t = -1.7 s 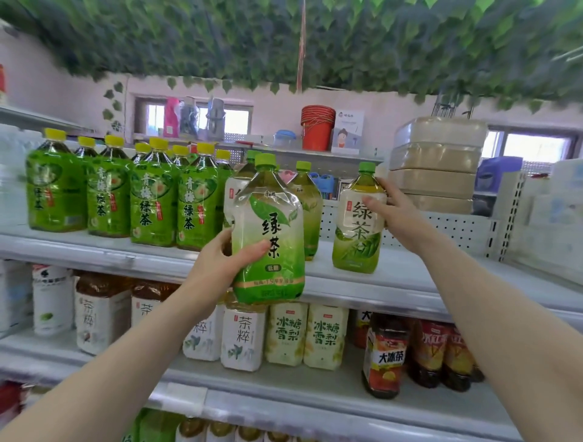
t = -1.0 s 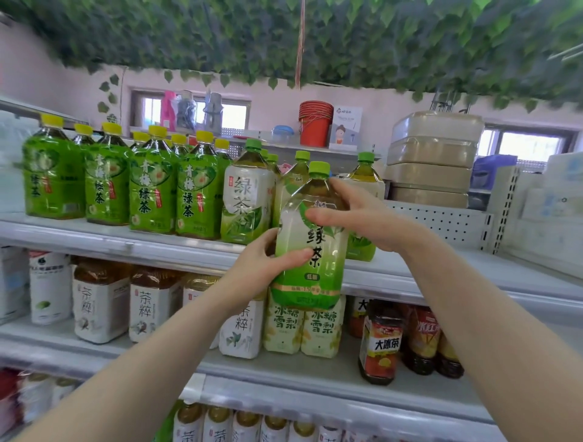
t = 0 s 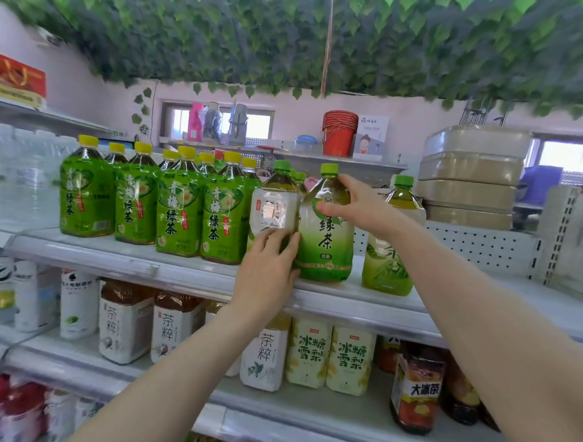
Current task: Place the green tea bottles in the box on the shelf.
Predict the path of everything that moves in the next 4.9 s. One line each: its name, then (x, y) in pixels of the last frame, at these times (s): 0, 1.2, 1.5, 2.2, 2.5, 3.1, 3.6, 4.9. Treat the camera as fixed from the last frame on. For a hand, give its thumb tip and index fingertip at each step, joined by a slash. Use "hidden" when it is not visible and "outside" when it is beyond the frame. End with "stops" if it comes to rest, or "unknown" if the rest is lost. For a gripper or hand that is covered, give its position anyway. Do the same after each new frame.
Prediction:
left hand: (295, 273)/(291, 234) (280, 264)/(279, 215) (294, 298)/(292, 254) outside outside outside outside outside
right hand: (316, 208)/(324, 183) (315, 254)/(331, 198) (358, 308)/(365, 253) outside outside outside outside outside

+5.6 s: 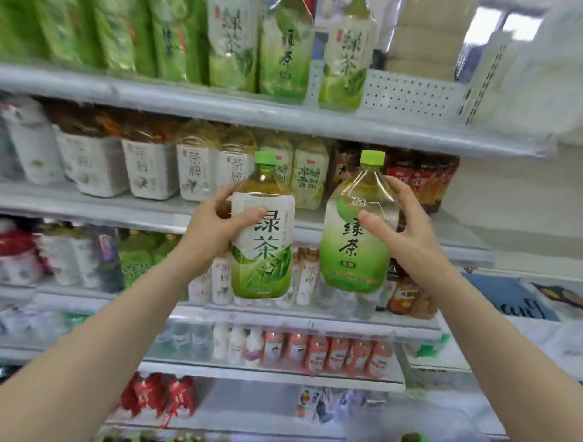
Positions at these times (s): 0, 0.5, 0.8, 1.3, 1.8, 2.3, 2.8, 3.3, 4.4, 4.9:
large green tea bottle with white label: (347, 56) (347, 56) (347, 56) (347, 56) (347, 56) (347, 56) (347, 56) (343, 51) outside outside
large green tea bottle with green label: (359, 228) (297, 57) (283, 17) (281, 22) (282, 37) (282, 39) (281, 44) (286, 43) stops
large green tea bottle with white label: (262, 231) (185, 134) (192, 108) (202, 109) (198, 109) (206, 116) (202, 113) (230, 114) (287, 109) (358, 36)
left hand: (264, 212)/(249, 182) (172, 99)/(173, 81) (181, 71)/(175, 54) (194, 75)/(186, 57) (188, 75)/(180, 58) (206, 84)/(190, 63) (196, 79)/(186, 60) (226, 81)/(219, 60) (293, 80)/(278, 61) (285, 60)/(280, 15)
right hand: (361, 212)/(377, 176) (289, 28)/outside outside outside (278, 14)/outside (265, 78)/(276, 20) (270, 77)/(282, 25) (346, 71)/(386, 34) (291, 32)/(287, 43) outside

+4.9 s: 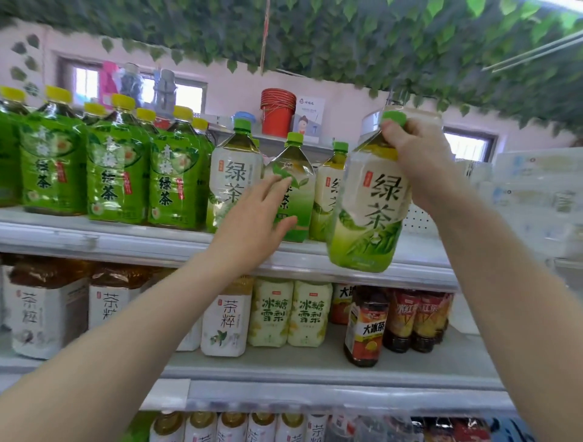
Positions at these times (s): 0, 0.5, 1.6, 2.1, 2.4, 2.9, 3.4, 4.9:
large green tea bottle with white label: (372, 198) (353, 190) (338, 192) (339, 194) (337, 194) (331, 198) stops
left hand: (296, 216)/(288, 174) (291, 198)/(296, 155) (294, 222)/(295, 168) (293, 222)/(297, 167) (290, 227)/(294, 172) (295, 230)/(296, 187) (359, 319)/(362, 276) outside
right hand: (383, 117)/(374, 131) (358, 124)/(354, 138) (313, 223)/(331, 180) (333, 229)/(335, 188) (330, 228)/(331, 189) (349, 230)/(346, 196) (453, 343)/(447, 294) outside

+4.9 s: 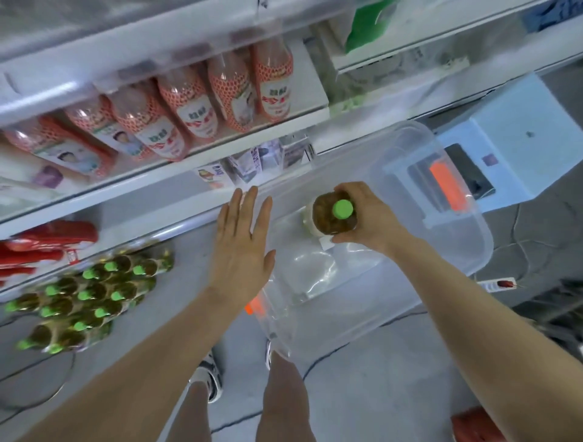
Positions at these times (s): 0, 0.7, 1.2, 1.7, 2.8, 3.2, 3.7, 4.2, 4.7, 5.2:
large green tea bottle with white label: (331, 215) (348, 264) hidden hidden hidden hidden hidden hidden hidden hidden
left hand: (269, 252)/(263, 200) (244, 278)/(251, 221) unknown
right hand: (337, 243)/(337, 192) (354, 240)/(378, 198) unknown

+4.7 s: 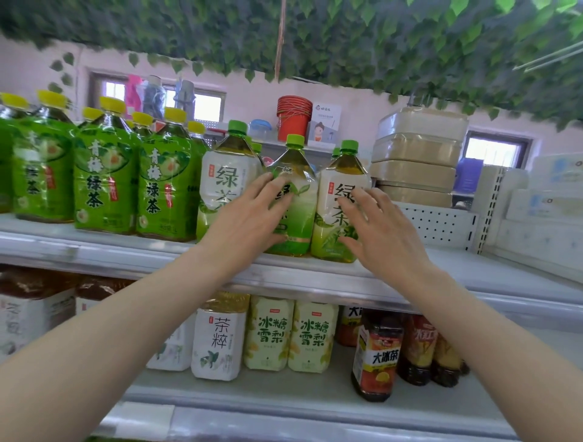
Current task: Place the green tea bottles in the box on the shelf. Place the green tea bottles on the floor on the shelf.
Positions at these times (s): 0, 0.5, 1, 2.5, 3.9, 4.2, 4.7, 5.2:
left hand: (282, 240)/(285, 191) (211, 291)/(221, 243) outside outside outside outside outside outside/(333, 394)
right hand: (346, 243)/(350, 201) (308, 289)/(307, 240) outside outside outside outside outside outside/(541, 419)

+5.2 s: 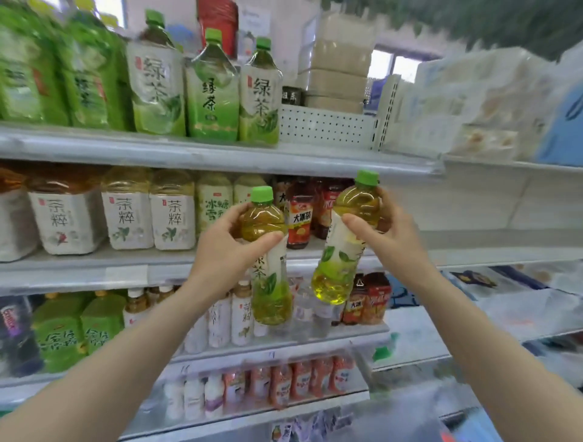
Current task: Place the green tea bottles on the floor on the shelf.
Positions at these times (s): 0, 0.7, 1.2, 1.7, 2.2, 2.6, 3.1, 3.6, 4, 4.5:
small slim green tea bottle: (347, 239) (338, 83) (299, 101) (297, 102) (295, 85) stops
small slim green tea bottle: (267, 257) (267, 161) (241, 154) (248, 155) (262, 152) (285, 153) (336, 79) (311, 103) (299, 103) (298, 101)
left hand: (278, 238)/(254, 200) (287, 126)/(254, 98) (259, 121)/(229, 96) (263, 129)/(238, 101) (283, 118)/(253, 97) (307, 118)/(277, 98) (264, 112)/(261, 74) (245, 139)/(255, 100) (245, 135)/(254, 99) (249, 134)/(255, 98)
right hand: (345, 215)/(356, 190) (324, 44)/(348, 30) (286, 68)/(309, 59) (285, 74)/(307, 63) (293, 140)/(292, 116) (273, 155)/(290, 132) (322, 83)/(339, 73) (302, 102)/(318, 90) (292, 101)/(307, 92) (299, 105)/(310, 96)

